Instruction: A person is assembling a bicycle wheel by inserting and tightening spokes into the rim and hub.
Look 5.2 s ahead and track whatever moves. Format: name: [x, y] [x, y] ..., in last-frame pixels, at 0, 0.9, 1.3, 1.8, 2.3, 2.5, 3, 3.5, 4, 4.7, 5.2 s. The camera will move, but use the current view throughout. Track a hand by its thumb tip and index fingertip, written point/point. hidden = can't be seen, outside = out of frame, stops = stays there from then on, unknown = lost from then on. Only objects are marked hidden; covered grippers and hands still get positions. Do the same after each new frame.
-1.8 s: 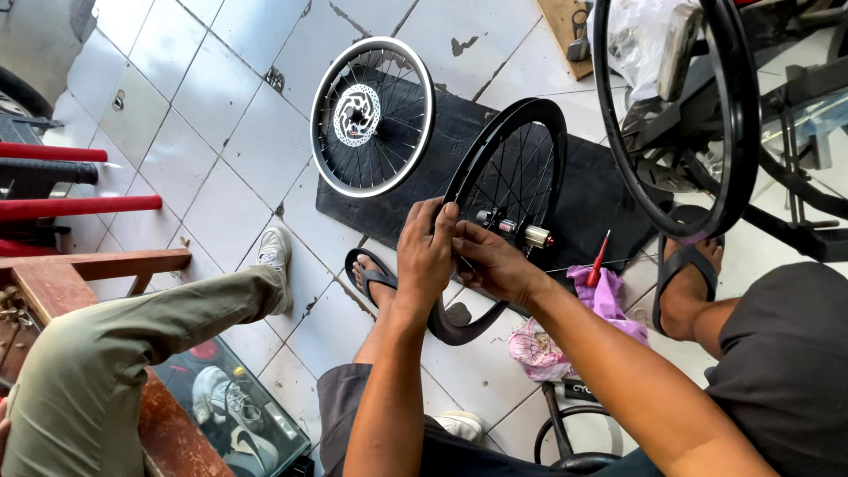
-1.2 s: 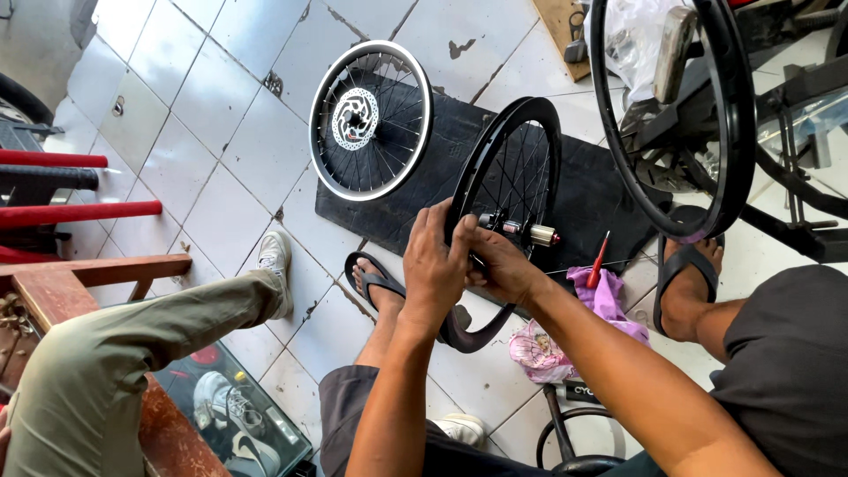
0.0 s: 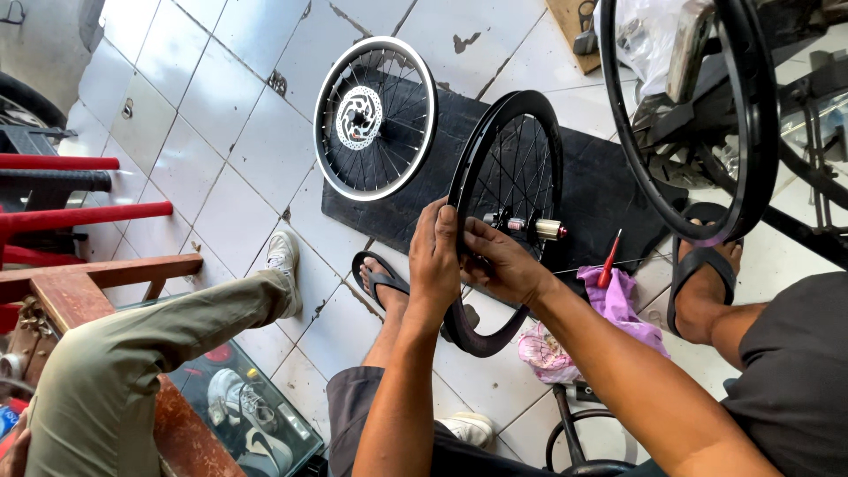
black spoked bicycle wheel: [505, 220] [506, 219] [506, 218] [504, 215] [545, 229] [533, 230] [501, 224] [488, 248] [496, 234] stops
left hand: [443, 208]/[454, 195] [447, 203]/[455, 193] [453, 202]/[455, 191] [451, 198]/[451, 189] [456, 217]/[457, 213] [467, 207]/[465, 206] [443, 215]/[440, 214] [451, 220]/[433, 205] [467, 232]/[449, 221] [472, 247]/[460, 237] [443, 219]/[448, 227]
right hand: [463, 236]/[457, 233] [461, 231]/[461, 236] [461, 217]/[462, 239] [458, 232]/[462, 237] [474, 244]/[475, 255] [474, 240]/[474, 241] [472, 259]/[471, 254] [465, 327]/[470, 319] [533, 232]/[545, 213] [531, 236]/[538, 222] [470, 215]/[466, 208]

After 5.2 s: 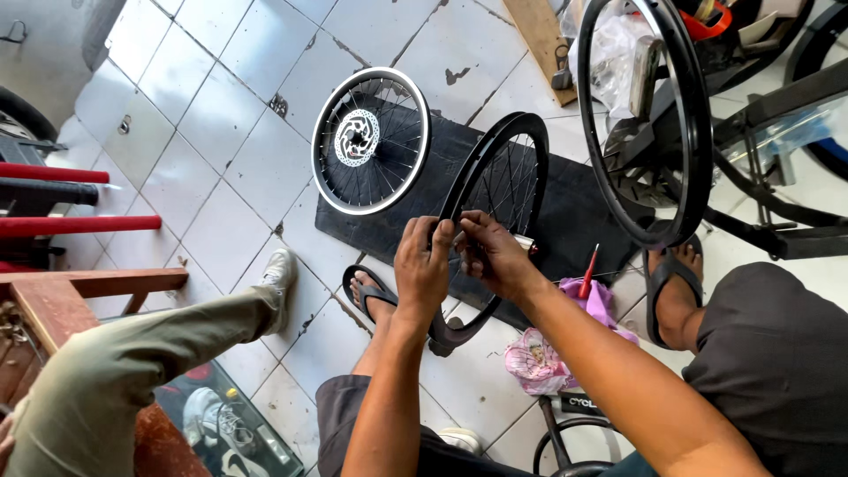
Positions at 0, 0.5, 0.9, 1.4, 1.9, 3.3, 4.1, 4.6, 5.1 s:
small red spoke wrench: hidden hidden hidden hidden hidden [479, 243] [476, 211] [469, 226] [468, 228]
left hand: [443, 218]/[445, 228] [451, 214]/[452, 218] [460, 213]/[459, 214] [455, 216]/[455, 208] [454, 217]/[453, 201] [451, 214]/[447, 199] stops
right hand: [464, 222]/[461, 216] [461, 216]/[459, 222] [473, 217]/[473, 215] [467, 215]/[465, 222] [466, 216]/[464, 221] [488, 245]/[481, 226] [480, 211]/[478, 210] [461, 230]/[466, 225] [467, 228]/[466, 224]

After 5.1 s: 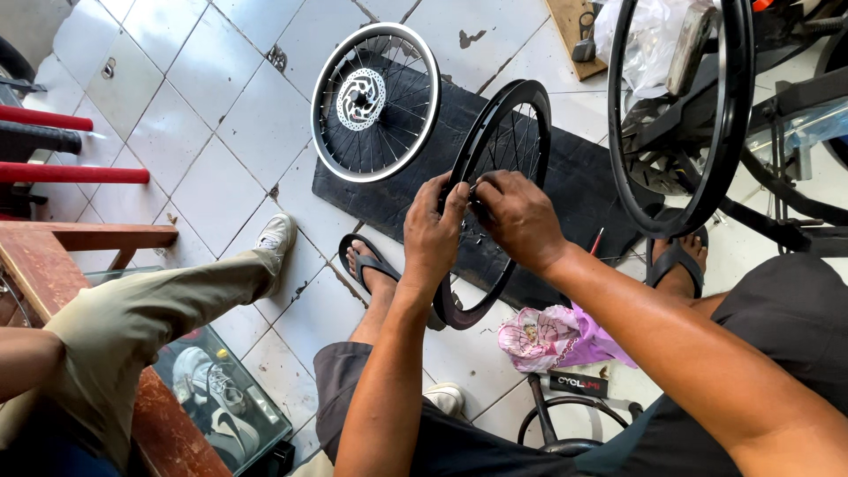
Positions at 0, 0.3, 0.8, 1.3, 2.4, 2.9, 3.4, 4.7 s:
black spoked bicycle wheel: [493, 204] [493, 206] [493, 203] [496, 205] [498, 206] [494, 205] [496, 205] [546, 219]
small red spoke wrench: [480, 202] [479, 204] [478, 206] [484, 206] [482, 205] [482, 204] [487, 204] [514, 144]
left hand: [462, 183]/[458, 172] [459, 184]/[455, 173] [455, 184]/[455, 177] [465, 185]/[463, 175] [469, 187]/[464, 177] [461, 184]/[460, 177] [467, 184]/[465, 177] [525, 197]/[532, 192]
right hand: [477, 202]/[478, 198] [474, 211]/[477, 206] [476, 205]/[471, 195] [467, 209]/[475, 202] [483, 197]/[483, 187] [480, 203]/[474, 185] [472, 213]/[476, 185] [518, 144]/[514, 130]

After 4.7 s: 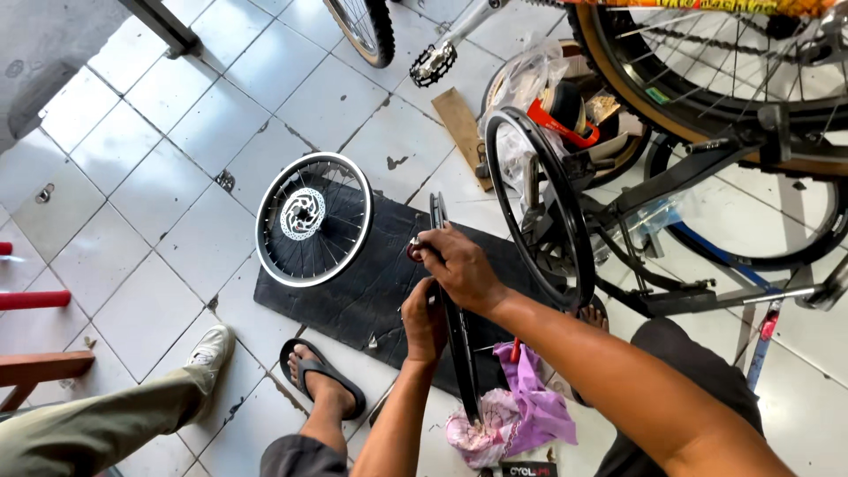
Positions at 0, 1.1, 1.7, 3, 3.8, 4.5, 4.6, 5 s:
left hand: [439, 290]/[444, 285] [456, 284]/[458, 282] [447, 287]/[444, 271] [448, 316]/[454, 306] [450, 303]/[455, 304] [449, 301]/[454, 311] [446, 303]/[450, 313] [440, 311]/[444, 326]
right hand: [419, 249]/[415, 239] [427, 249]/[417, 248] [432, 250]/[425, 244] [434, 246]/[427, 236] [429, 248]/[422, 245] [420, 252]/[415, 250] [417, 254]/[412, 253] [415, 262]/[411, 259]

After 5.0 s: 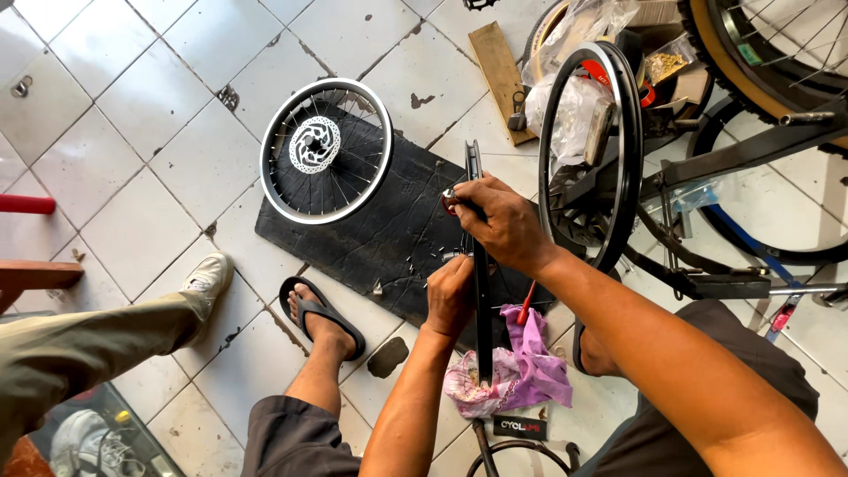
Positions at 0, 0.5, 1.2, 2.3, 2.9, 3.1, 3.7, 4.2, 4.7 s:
black spoked bicycle wheel: [478, 261] [490, 258] [489, 263] [474, 268] [467, 260] [462, 262] [446, 255] [463, 241] [459, 238]
small red spoke wrench: [450, 201] [470, 187] [481, 185] [448, 178] hidden hidden hidden hidden hidden
left hand: [474, 261]/[476, 277] [495, 258]/[501, 254] [493, 250]/[501, 255] [436, 258]/[446, 233] [423, 263]/[421, 258] [429, 264]/[411, 278] [412, 234]/[398, 223] [420, 240]/[413, 239] [414, 234]/[411, 232]
right hand: [458, 204]/[454, 201] [480, 190]/[473, 184] [489, 184]/[482, 181] [459, 179]/[446, 178] [472, 223]/[470, 232] [439, 249]/[431, 250] [438, 250]/[433, 246] [422, 249]/[417, 243] [418, 241]/[412, 249]

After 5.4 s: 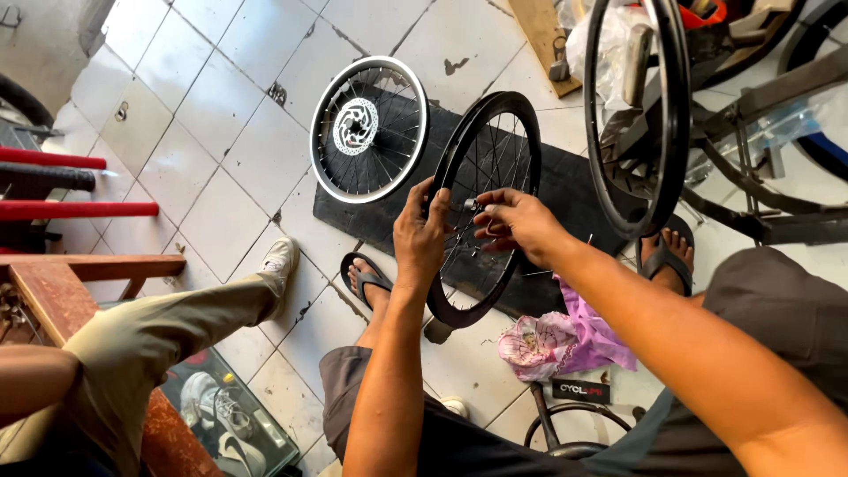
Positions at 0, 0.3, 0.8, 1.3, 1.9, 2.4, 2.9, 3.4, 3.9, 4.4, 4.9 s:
small red spoke wrench: [480, 212] [461, 222] [461, 213] [456, 212] [453, 218] stops
left hand: [444, 190]/[438, 179] [427, 190]/[427, 182] [432, 190]/[429, 180] [438, 193]/[433, 180] [437, 196]/[431, 182] [430, 196]/[430, 187] [431, 197]/[429, 194] [434, 199]/[430, 204] [436, 199]/[435, 201] [435, 195]/[433, 197] [431, 198]/[428, 202]
right hand: [489, 211]/[480, 201] [467, 220]/[460, 208] [456, 208]/[453, 201] [449, 209]/[444, 200] [441, 217]/[434, 210] [445, 226]/[444, 215] [446, 217]/[438, 209] [448, 222]/[445, 215] [443, 236]/[442, 203] [449, 211]/[447, 208] [445, 232]/[439, 209]

